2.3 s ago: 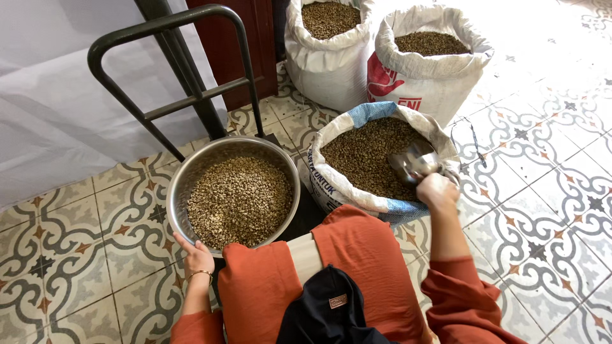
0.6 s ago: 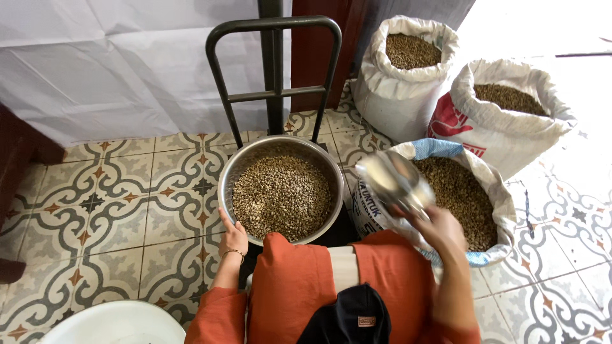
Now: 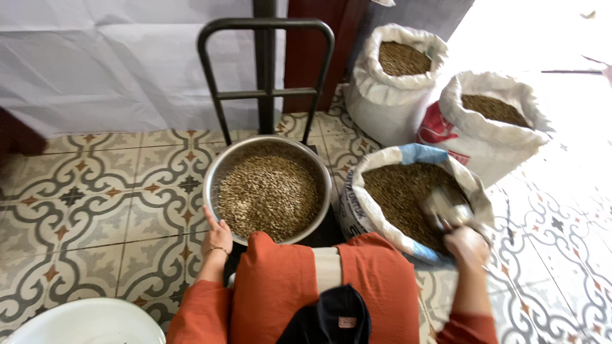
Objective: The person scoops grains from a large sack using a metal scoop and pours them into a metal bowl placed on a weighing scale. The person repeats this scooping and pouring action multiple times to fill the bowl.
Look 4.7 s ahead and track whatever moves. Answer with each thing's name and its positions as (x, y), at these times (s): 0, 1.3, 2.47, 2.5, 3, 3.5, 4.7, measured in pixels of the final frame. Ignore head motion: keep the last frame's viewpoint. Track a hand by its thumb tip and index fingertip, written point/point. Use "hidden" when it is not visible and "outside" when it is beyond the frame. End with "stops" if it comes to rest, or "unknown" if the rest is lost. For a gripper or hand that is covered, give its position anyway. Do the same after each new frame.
metal scoop: (449, 211) (315, 173) (439, 205) (439, 203) (429, 195) (331, 182) (437, 215)
right hand: (449, 230)/(462, 241) (336, 183)/(340, 181) (445, 232)/(452, 238) (444, 232)/(450, 237) (434, 225)/(434, 232) (356, 208)/(360, 198) (437, 243)/(447, 249)

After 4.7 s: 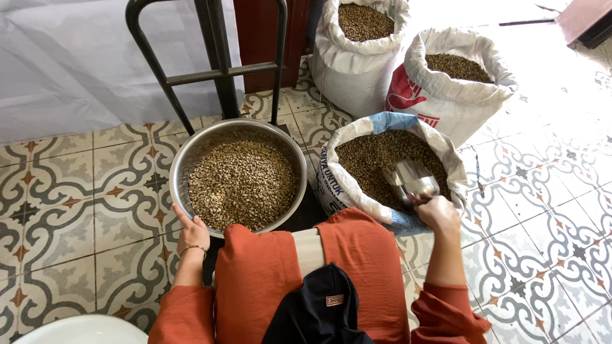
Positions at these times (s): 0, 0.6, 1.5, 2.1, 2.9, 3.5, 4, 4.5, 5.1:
metal scoop: (414, 183) (395, 165) (377, 165) (410, 180) (334, 155) (308, 145) (427, 181) (403, 163) (378, 159)
left hand: (196, 218)/(173, 204) (195, 219)/(172, 206) (196, 218)/(176, 204) (195, 217)/(173, 203) (195, 215)/(174, 203) (197, 217)/(175, 204) (184, 204)/(167, 196) stops
right hand: (416, 210)/(426, 214) (398, 200)/(405, 193) (400, 193)/(404, 181) (425, 204)/(434, 201) (356, 182)/(358, 175) (333, 171)/(336, 163) (441, 208)/(447, 200) (415, 187)/(419, 182) (397, 187)/(402, 185)

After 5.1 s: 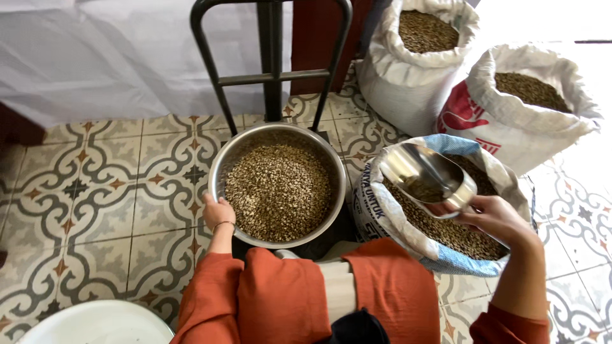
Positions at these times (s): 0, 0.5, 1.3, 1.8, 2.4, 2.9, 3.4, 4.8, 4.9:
metal scoop: (432, 182) (329, 154) (479, 218) (444, 187) (404, 182) (330, 180) (454, 205) (352, 160) (341, 158)
left hand: (220, 198)/(213, 199) (221, 199)/(206, 189) (221, 202)/(206, 183) stops
right hand: (452, 216)/(457, 214) (356, 163)/(359, 162) (487, 249)/(493, 250) (447, 217)/(454, 216) (419, 218)/(426, 213) (364, 191)/(365, 193) (474, 239)/(481, 230) (372, 184)/(380, 180) (362, 178)/(370, 176)

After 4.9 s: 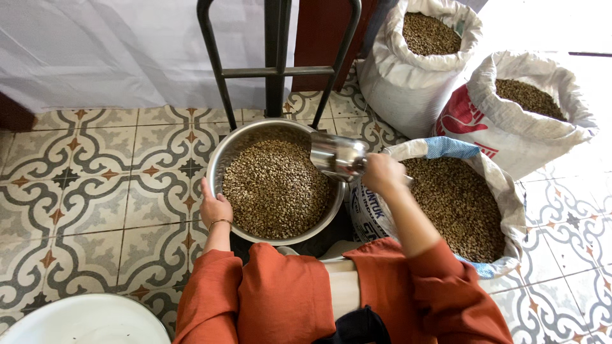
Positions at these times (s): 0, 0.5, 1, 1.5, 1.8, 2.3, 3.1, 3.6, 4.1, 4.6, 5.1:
metal scoop: (342, 158) (379, 156) (481, 217) (441, 188) (432, 187) (447, 191) (335, 161) (469, 200) (448, 208) (442, 189) (347, 158)
left hand: (218, 195)/(202, 179) (219, 196)/(203, 179) (218, 196)/(205, 184) (227, 201)/(206, 187) (227, 201)/(203, 185) (226, 200)/(204, 189) (226, 200)/(205, 185) (226, 202)/(204, 186) (228, 202)/(203, 187) (230, 202)/(205, 187) (225, 199)/(205, 184)
right hand: (363, 179)/(371, 176) (395, 189)/(398, 182) (490, 254)/(501, 254) (452, 217)/(458, 214) (445, 214)/(449, 211) (455, 228)/(459, 221) (363, 170)/(366, 172) (495, 234)/(498, 224) (465, 235)/(472, 230) (462, 221)/(465, 217) (378, 163)/(379, 166)

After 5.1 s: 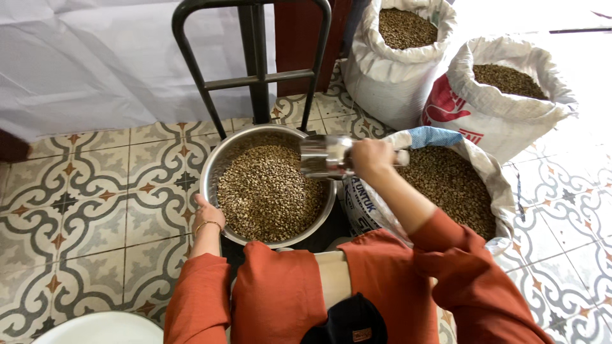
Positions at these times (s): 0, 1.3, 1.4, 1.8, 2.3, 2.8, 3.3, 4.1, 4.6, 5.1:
metal scoop: (331, 157) (430, 191) (431, 191) (435, 179) (309, 162) (323, 153) (435, 199) (422, 182) (330, 165) (356, 154)
right hand: (362, 159)/(363, 162) (458, 207)/(457, 210) (457, 209)/(455, 208) (453, 213)/(458, 209) (337, 171)/(339, 176) (358, 167)/(359, 163) (458, 223)/(457, 209) (444, 213)/(445, 207) (364, 168)/(361, 170) (391, 176)/(388, 171)

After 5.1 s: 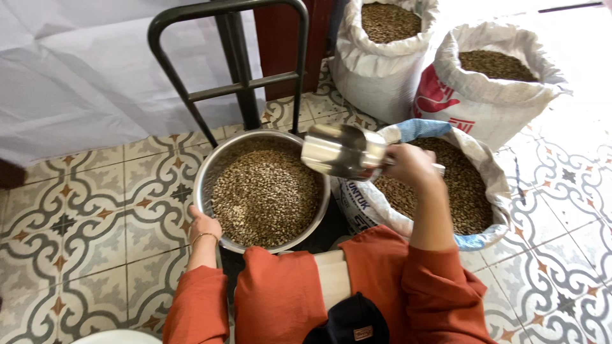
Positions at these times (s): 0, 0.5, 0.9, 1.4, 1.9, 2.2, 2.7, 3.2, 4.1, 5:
metal scoop: (348, 153) (428, 185) (412, 179) (406, 170) (314, 177) (324, 173) (432, 186) (407, 176) (316, 163) (432, 188)
right hand: (384, 171)/(381, 167) (449, 197)/(455, 200) (433, 196)/(436, 198) (431, 201)/(432, 193) (343, 172)/(344, 175) (360, 167)/(361, 170) (454, 201)/(453, 199) (430, 195)/(432, 194) (354, 159)/(355, 158) (456, 211)/(460, 201)

